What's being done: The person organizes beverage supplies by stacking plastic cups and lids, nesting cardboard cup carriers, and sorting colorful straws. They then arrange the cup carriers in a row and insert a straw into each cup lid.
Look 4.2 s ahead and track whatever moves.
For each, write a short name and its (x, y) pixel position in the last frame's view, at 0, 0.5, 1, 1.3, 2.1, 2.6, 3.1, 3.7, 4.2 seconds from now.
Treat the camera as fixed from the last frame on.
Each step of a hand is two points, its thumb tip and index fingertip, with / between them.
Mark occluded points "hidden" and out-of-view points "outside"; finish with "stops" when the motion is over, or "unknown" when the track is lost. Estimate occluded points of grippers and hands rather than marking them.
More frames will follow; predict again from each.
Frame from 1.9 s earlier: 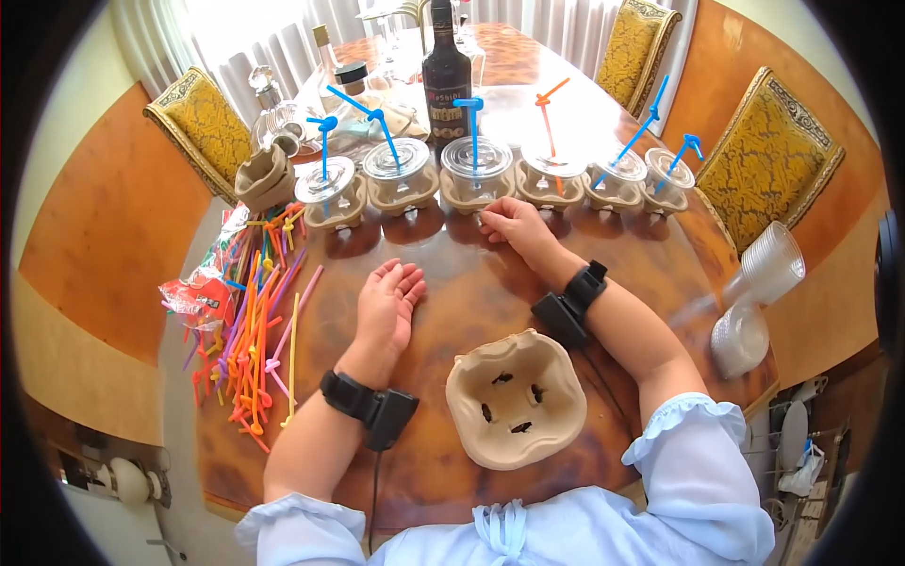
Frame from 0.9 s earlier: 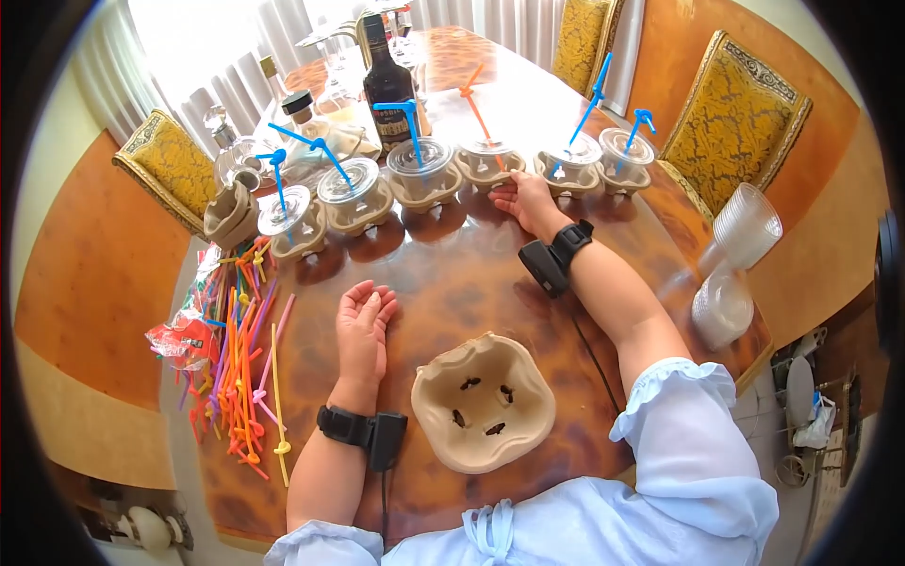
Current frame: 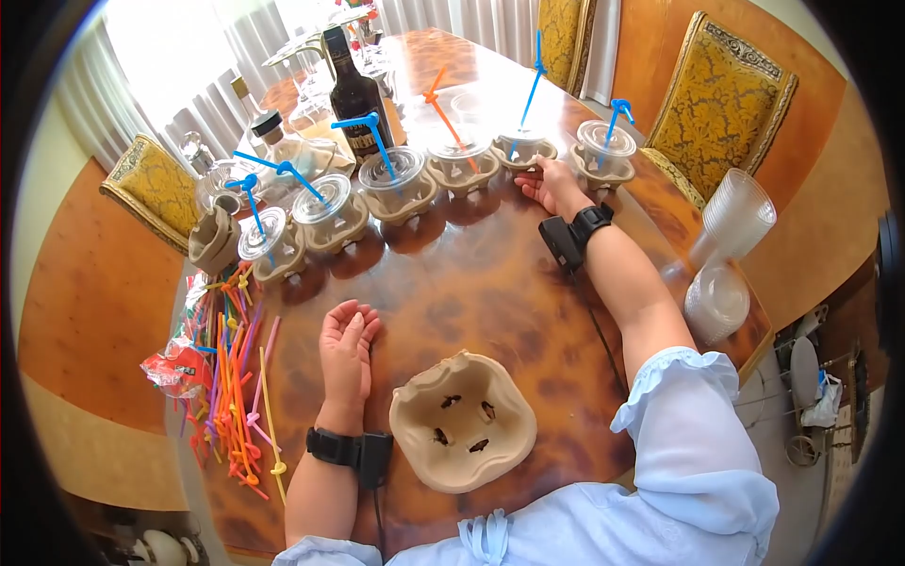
lidded cup with short blue straw in carrier: (604, 154) (604, 154) (604, 154) (604, 154) (577, 130) (572, 136) stops
stack of cardboard cup carriers: (462, 422) (462, 422) (462, 422) (462, 422) (462, 422) (462, 422) (412, 404) (396, 398) (392, 397)
cardboard cup carrier: hidden hidden hidden hidden hidden hidden hidden (375, 421) (593, 190)
left hand: (356, 315)/(354, 303) (359, 313)/(360, 304) (361, 313)/(363, 305) (363, 314)/(366, 305) (362, 316)/(364, 307) (364, 315)/(371, 310) (435, 471)/(358, 357) (421, 454)/(335, 356) (412, 460)/(331, 359)
right hand: (538, 154)/(524, 163) (498, 176)/(495, 190) (494, 171)/(487, 182) (597, 170)/(588, 180) (577, 140)/(568, 146) (543, 313)/(535, 292) (448, 462)/(435, 440) (451, 425)/(433, 423) (613, 203)/(609, 201)

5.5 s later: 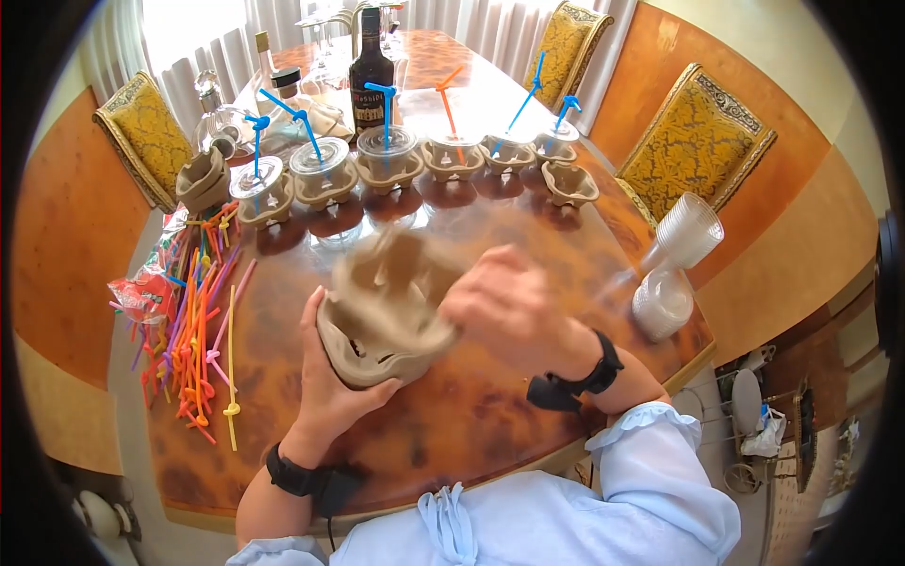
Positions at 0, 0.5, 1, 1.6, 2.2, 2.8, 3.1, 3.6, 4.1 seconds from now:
cardboard cup carrier: (397, 286) (518, 190) stops
cardboard cup carrier: hidden hidden hidden (385, 315) (447, 201) stops
right hand: (466, 301)/(454, 300) (532, 207)/(529, 201) (411, 387)/(384, 368) (430, 320)/(418, 307) (466, 217)/(464, 209) (570, 191)/(572, 190) (553, 197)/(557, 184) (520, 221)/(519, 202) (471, 237)/(458, 220)

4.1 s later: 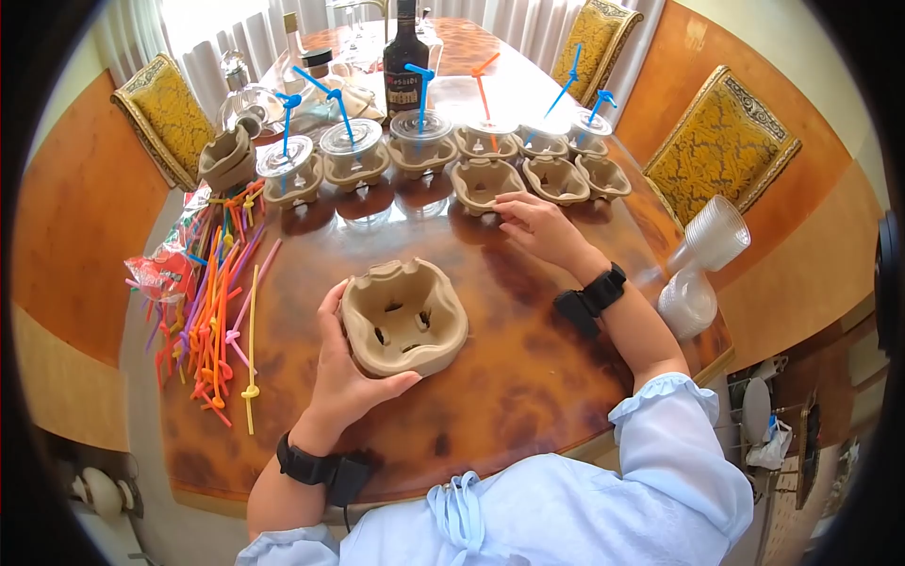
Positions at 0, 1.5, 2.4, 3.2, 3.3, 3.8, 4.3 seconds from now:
stack of cardboard cup carriers: (403, 318) (337, 333) (330, 327) (299, 353) (298, 354) (300, 345) (279, 401)
cardboard cup carrier: hidden (387, 220) (415, 200) stops
cardboard cup carrier: hidden hidden hidden (321, 227) (328, 223) (338, 217) (338, 217)
left hand: (417, 376)/(348, 280) (363, 380)/(297, 286) (356, 373)/(290, 286) (318, 401)/(271, 302) (317, 402)/(271, 303) (317, 375)/(278, 296) (296, 453)/(255, 344)
right hand: (506, 226)/(494, 208) (413, 264)/(400, 257) (379, 369)/(351, 341) (335, 248)/(332, 248) (339, 244)/(337, 245) (347, 390)/(324, 359) (321, 308)/(314, 287)

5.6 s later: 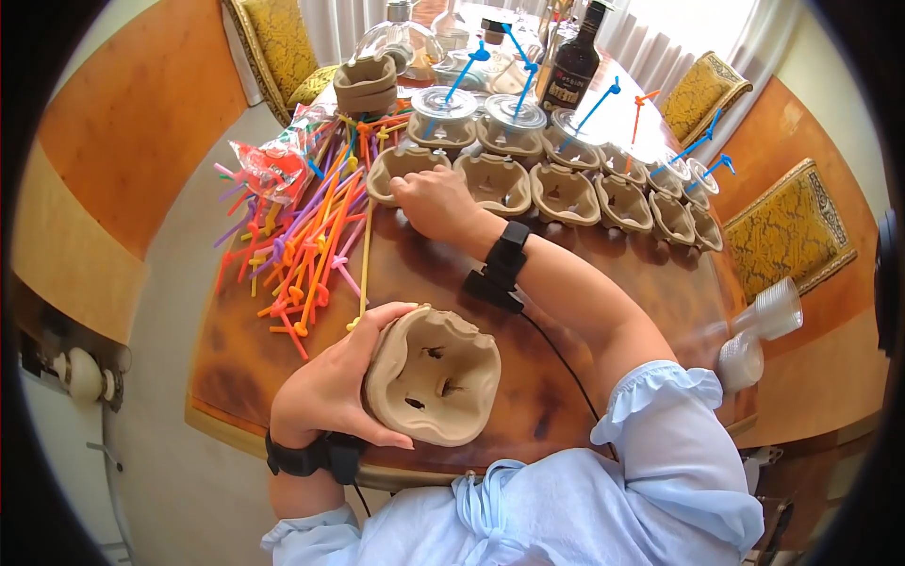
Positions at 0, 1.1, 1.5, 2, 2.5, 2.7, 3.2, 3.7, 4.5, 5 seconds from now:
stack of cardboard cup carriers: (433, 376) (469, 354) (582, 347) (603, 365) (607, 393) stops
stack of clear plastic cups: (775, 310) (775, 310) (775, 310) (776, 306) (754, 244) (616, 253) (608, 267) (593, 270) (598, 279) (590, 270)
clear plastic cup: hidden hidden hidden hidden hidden hidden (637, 252) (729, 214) (718, 222) (718, 222)
clear plastic cup: hidden hidden hidden hidden hidden hidden hidden hidden (636, 257) (688, 204)
left hand: (416, 451)/(418, 308) (485, 432)/(452, 286) (600, 405)/(575, 280) (621, 419)/(606, 309) (619, 369)/(588, 273) (628, 322)/(587, 221) (619, 321)/(583, 218) (613, 316)/(576, 214) (614, 323)/(588, 219) (612, 311)/(575, 213)
right hand: (407, 200)/(407, 198) (636, 367)/(644, 352) (757, 356)/(770, 347) (777, 324)/(784, 321) (772, 310)/(783, 301) (655, 317)/(663, 301) (661, 296)/(661, 287) (736, 221)/(735, 218) (662, 297)/(660, 293) (690, 213)/(689, 204)

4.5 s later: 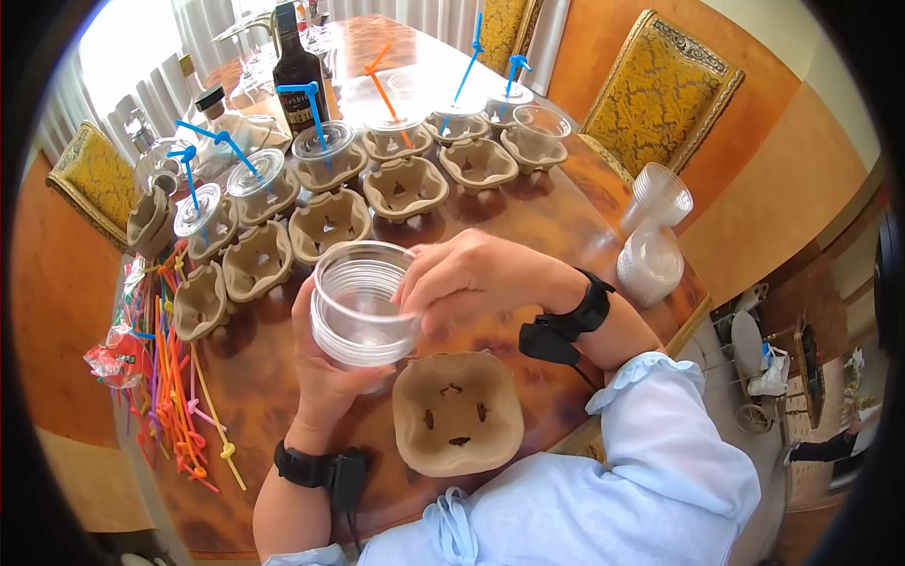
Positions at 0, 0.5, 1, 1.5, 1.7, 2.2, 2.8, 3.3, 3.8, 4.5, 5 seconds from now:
stack of clear plastic cups: (365, 317) (352, 312) (345, 318) (317, 339) (308, 339) (314, 350) (305, 343) (304, 346) (304, 337) (288, 334) (290, 328)
clear plastic cup: (366, 286) (481, 140) stops
clear plastic cup: hidden hidden (347, 293) (402, 161) stops
clear plastic cup: hidden hidden hidden hidden hidden (310, 274) (318, 208) stops
clear plastic cup: hidden hidden hidden hidden hidden hidden hidden (284, 287) (239, 239) stops
clear plastic cup: hidden hidden hidden hidden hidden hidden hidden hidden hidden (191, 251) (171, 301)
left hand: (388, 366)/(311, 268) (376, 357)/(299, 269) (377, 362)/(301, 279) (342, 379)/(267, 304) (328, 379)/(263, 305) (332, 386)/(264, 310) (319, 377)/(254, 316) (310, 377)/(253, 324) (307, 373)/(252, 324) (288, 374)/(235, 328) (285, 366)/(236, 330)
right hand: (430, 307)/(421, 307) (486, 149)/(482, 138) (408, 316)/(395, 315) (415, 168)/(414, 165) (405, 187)/(394, 169) (342, 295)/(331, 289) (318, 249)/(303, 235) (292, 298)/(283, 294) (239, 252)/(239, 247) (230, 262)/(219, 271) (181, 301)/(180, 294)

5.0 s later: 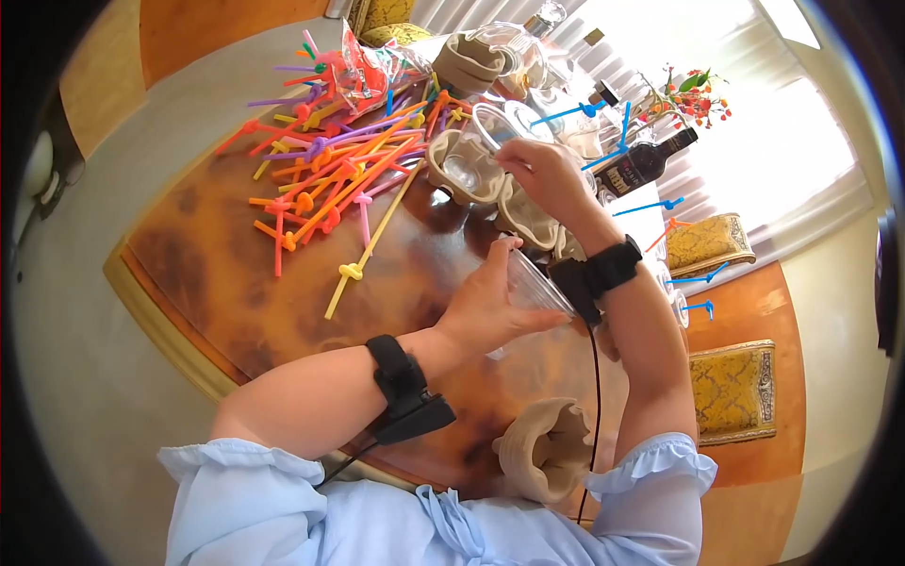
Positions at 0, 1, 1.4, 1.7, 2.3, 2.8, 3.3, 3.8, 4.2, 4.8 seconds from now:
stack of clear plastic cups: (534, 289) (726, 377) (695, 442) (684, 444) stops
stack of clear plastic lids: (657, 470) (657, 470) (657, 470) (657, 470) (658, 471) (666, 371) (588, 343) (593, 346) (594, 343) (591, 350)
clear plastic lid: hidden hidden hidden hidden hidden hidden hidden hidden (643, 349) (689, 343)
left hand: (559, 321)/(519, 242) (558, 355)/(567, 305) (549, 369)/(562, 340) (544, 366)/(557, 339) (544, 367)/(555, 348) (583, 329)/(575, 337) (597, 330)/(597, 336) (594, 337)/(597, 336) (594, 321)/(606, 326) (600, 333)/(600, 329)
right hand: (504, 163)/(503, 157) (720, 418)/(724, 413) (692, 450)/(696, 446) (673, 462)/(705, 463) (639, 471)/(673, 469) (642, 397)/(670, 355) (588, 388)/(595, 325) (617, 390)/(601, 325) (656, 383)/(643, 324) (681, 343)/(695, 339)

